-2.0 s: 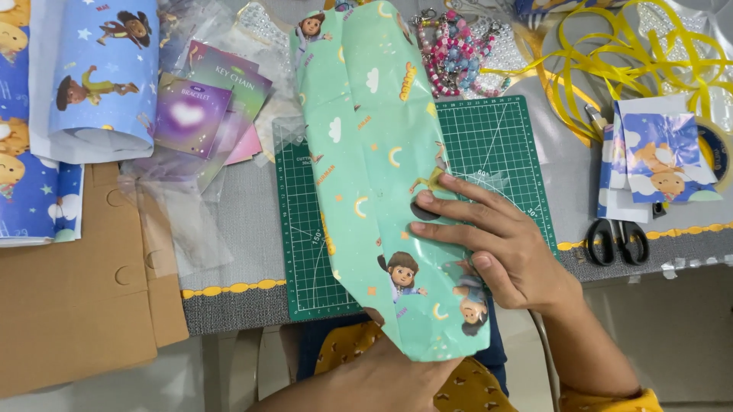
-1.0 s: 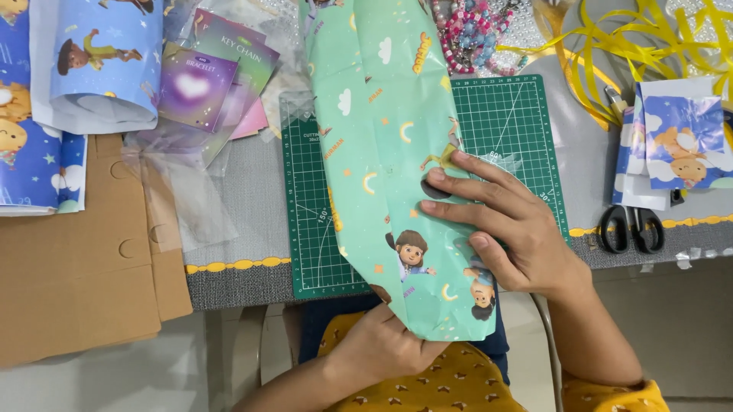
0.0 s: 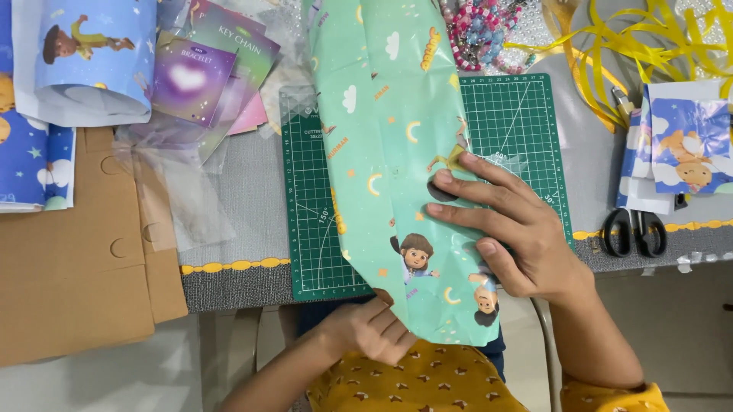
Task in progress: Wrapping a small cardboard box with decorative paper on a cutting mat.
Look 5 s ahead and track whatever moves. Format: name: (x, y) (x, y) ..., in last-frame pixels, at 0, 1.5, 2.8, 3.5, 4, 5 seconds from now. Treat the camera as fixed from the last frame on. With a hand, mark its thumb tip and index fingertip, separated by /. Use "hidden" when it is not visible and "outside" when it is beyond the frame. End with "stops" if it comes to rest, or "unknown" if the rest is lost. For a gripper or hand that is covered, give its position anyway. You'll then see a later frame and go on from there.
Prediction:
left hand: (417, 325)/(401, 326) (366, 247)/(405, 226) (411, 323)/(384, 307) (445, 328)/(417, 335) (330, 291)/(356, 271) (393, 248)/(418, 222)
right hand: (486, 242)/(436, 211) (495, 227)/(446, 205) (448, 227)/(446, 206) (454, 232)/(449, 203) (459, 231)/(445, 204) (454, 226)/(451, 203)

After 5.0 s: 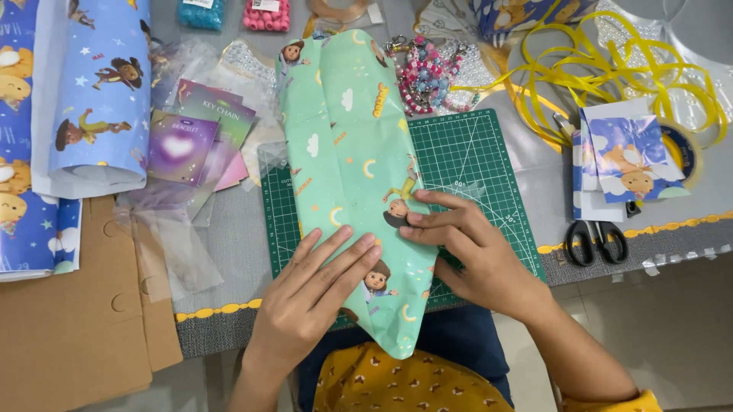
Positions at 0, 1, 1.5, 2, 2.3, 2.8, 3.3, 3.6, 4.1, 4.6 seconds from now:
box wrapped in mint green cartoon paper: (354, 180) (354, 181) (355, 182) (352, 181) (364, 188) (367, 185) stops
left hand: (360, 277)/(378, 251) (394, 303)/(406, 280) (414, 384)/(434, 346) (370, 276)/(391, 254) (371, 289)/(394, 267) (400, 331)/(418, 308) (432, 375)/(417, 370) (416, 383)/(424, 368) (317, 295)/(375, 258) (335, 364)/(318, 361)
right hand: (419, 252)/(408, 231) (424, 266)/(401, 252) (423, 264)/(401, 254) (422, 279)/(400, 257) (419, 288)/(400, 274) (430, 284)/(411, 275) (422, 280)/(413, 268) (433, 280)/(411, 273) (415, 302)/(393, 290) (409, 284)/(391, 268)

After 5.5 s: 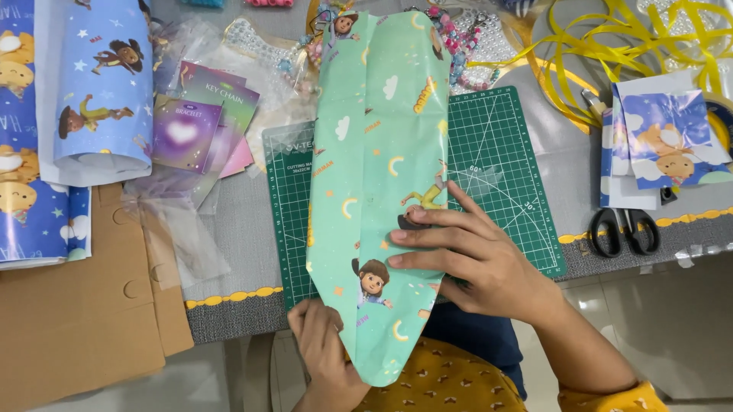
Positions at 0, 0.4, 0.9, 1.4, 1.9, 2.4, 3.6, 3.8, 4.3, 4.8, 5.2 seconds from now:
left hand: (366, 338)/(345, 339) (348, 340)/(352, 360) (299, 289)/(318, 278) (389, 333)/(382, 320) (360, 323)/(356, 321) (344, 359)/(336, 372) (396, 288)/(406, 263) (419, 308)/(428, 294) (415, 358)/(440, 332) (373, 271)/(396, 242) (390, 283)/(407, 252)
right hand: (417, 266)/(397, 258) (418, 259)/(397, 256) (408, 283)/(394, 257) (408, 273)/(397, 258) (411, 265)/(393, 254) (385, 291)/(387, 257) (433, 264)/(411, 250) (442, 283)/(414, 249) (438, 269)/(409, 254) (439, 268)/(412, 247) (436, 316)/(408, 295)

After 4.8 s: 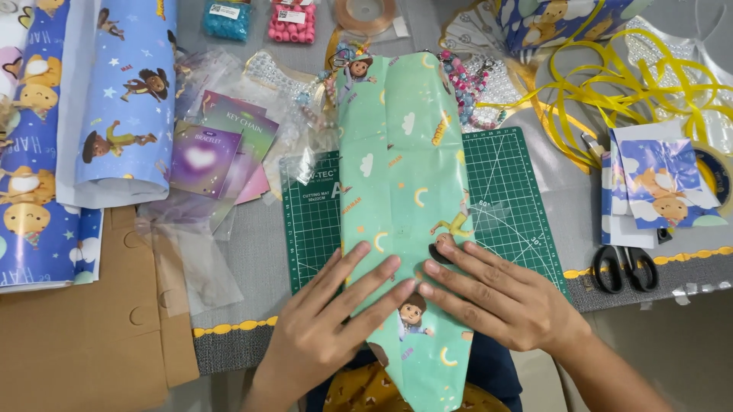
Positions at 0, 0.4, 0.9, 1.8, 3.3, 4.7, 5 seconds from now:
left hand: (388, 307)/(411, 279) (404, 319)/(422, 289) (397, 331)/(413, 315) (411, 323)/(429, 308) (393, 300)/(421, 275) outside/(424, 369) (412, 361)/(382, 352)
right hand: (451, 305)/(426, 284) (450, 353)/(422, 332) (439, 339)/(425, 323) (448, 411)/(433, 399) (471, 278)/(441, 253) (450, 287)/(440, 269) (445, 297)/(441, 270)

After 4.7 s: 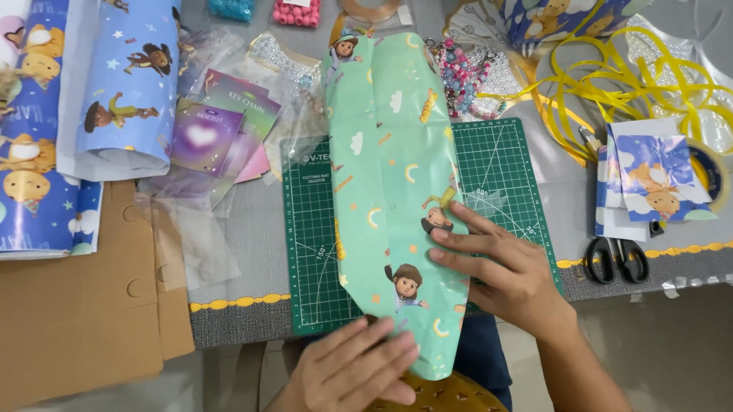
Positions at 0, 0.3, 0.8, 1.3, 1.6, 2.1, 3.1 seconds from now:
left hand: (424, 402)/(415, 350) (403, 347)/(373, 337) (390, 337)/(372, 352) (316, 271)/(377, 241) (331, 262)/(377, 242) (315, 278)/(380, 245) (317, 285)/(374, 255)
right hand: (443, 271)/(435, 252) (438, 281)/(435, 253) (434, 278)/(432, 245) (462, 262)/(428, 248) (445, 263)/(427, 244) (444, 277)/(429, 249) (454, 271)/(429, 249)

